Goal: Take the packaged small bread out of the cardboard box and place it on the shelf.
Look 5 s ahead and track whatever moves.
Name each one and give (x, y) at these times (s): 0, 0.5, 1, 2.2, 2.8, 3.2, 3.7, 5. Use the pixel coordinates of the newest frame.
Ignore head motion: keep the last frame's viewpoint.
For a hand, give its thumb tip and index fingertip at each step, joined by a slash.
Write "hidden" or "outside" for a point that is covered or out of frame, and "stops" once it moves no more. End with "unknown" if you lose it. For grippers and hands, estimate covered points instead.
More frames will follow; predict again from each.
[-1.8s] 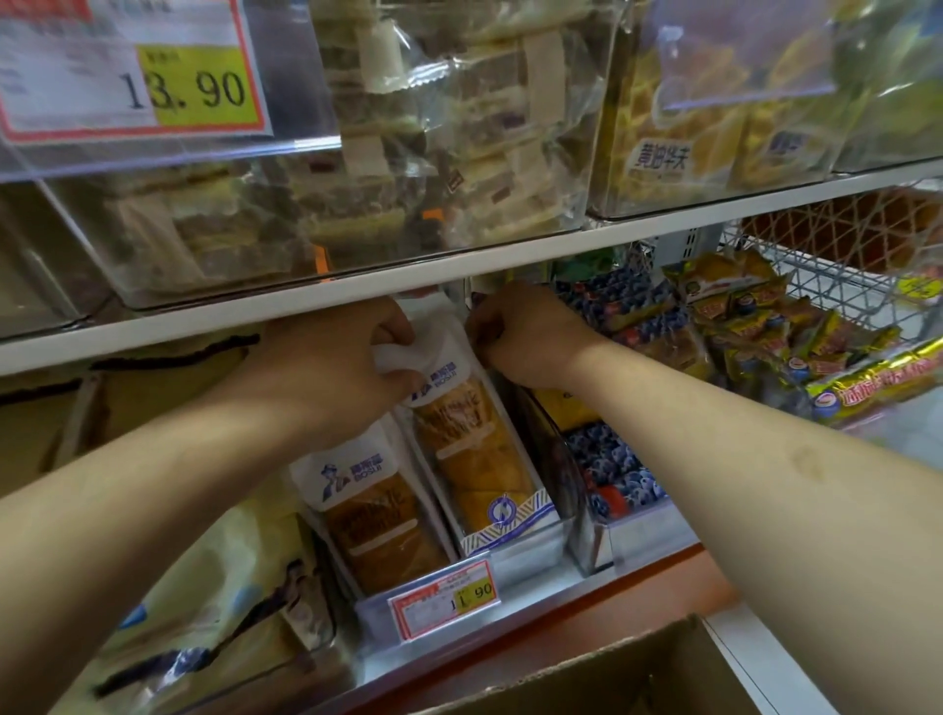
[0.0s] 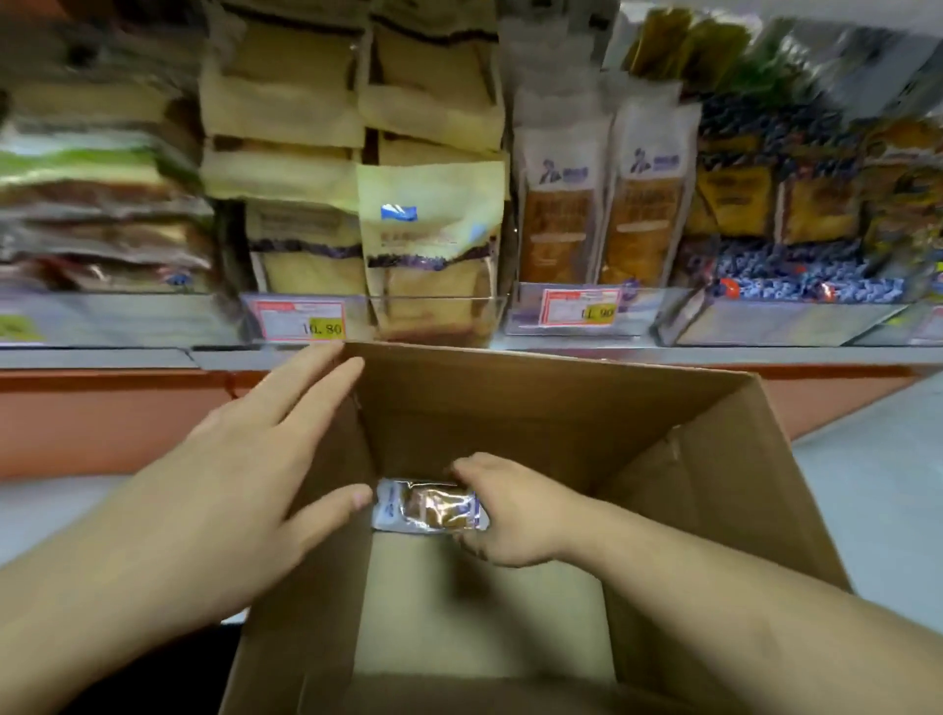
small bread in white and clear packet: (439, 507) (420, 514) (447, 555) (734, 173) (686, 186) (681, 188) (677, 190) (665, 224)
right hand: (458, 536)/(457, 497) (432, 564)/(440, 492) (472, 583)/(467, 544) (727, 232)/(764, 139) (724, 151)/(749, 102) (727, 147)/(739, 119) (715, 149)/(723, 124) (686, 177)/(714, 92)

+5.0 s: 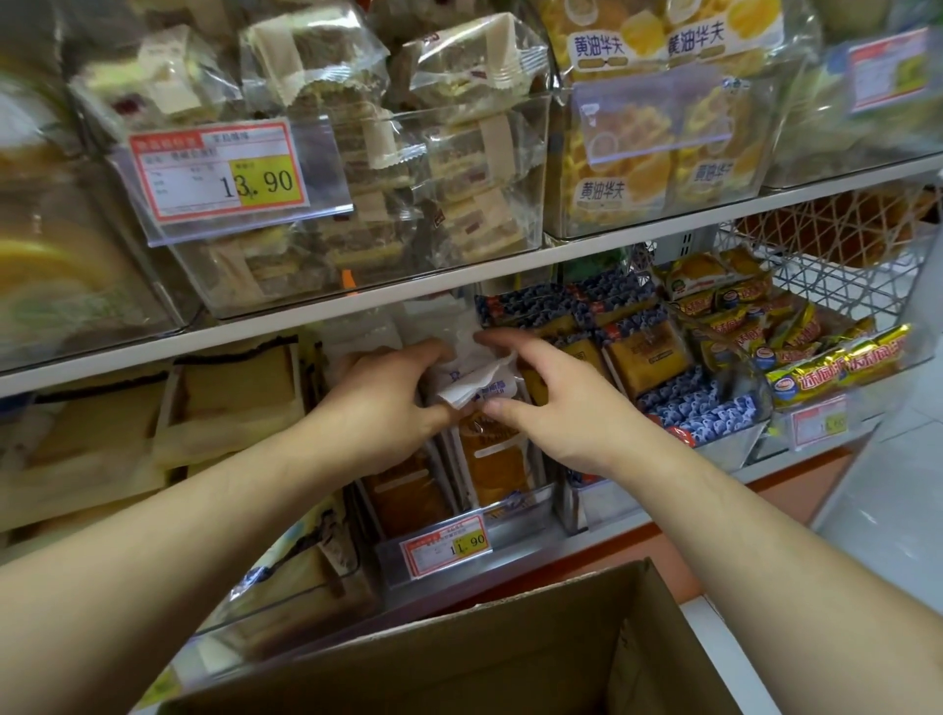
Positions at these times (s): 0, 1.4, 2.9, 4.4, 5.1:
open brown cardboard box: (486, 660) (486, 660) (486, 660) (486, 660) outside
left hand: (475, 397)/(455, 355) (471, 386)/(457, 348) (480, 439)/(464, 379) outside outside
right hand: (488, 401)/(482, 328) (491, 403)/(488, 362) (509, 443)/(514, 385) outside/(751, 663) outside/(715, 683)

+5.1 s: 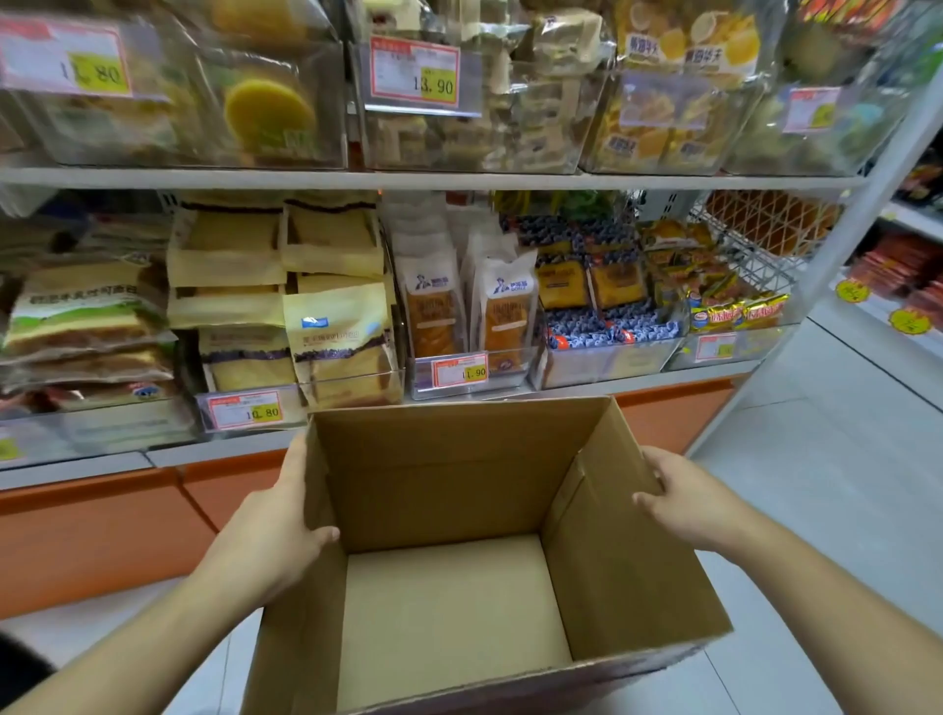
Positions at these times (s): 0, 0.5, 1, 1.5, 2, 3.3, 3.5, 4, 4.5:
open brown cardboard box: (471, 568) (527, 543) (589, 497) (785, 482) outside hidden hidden hidden hidden
left hand: (338, 528)/(296, 413) (413, 517)/(384, 402) (487, 484)/(457, 396) (616, 415)/(622, 309) outside unknown
right hand: (631, 490)/(612, 461) (697, 480)/(672, 446) (745, 488)/(726, 444) outside unknown

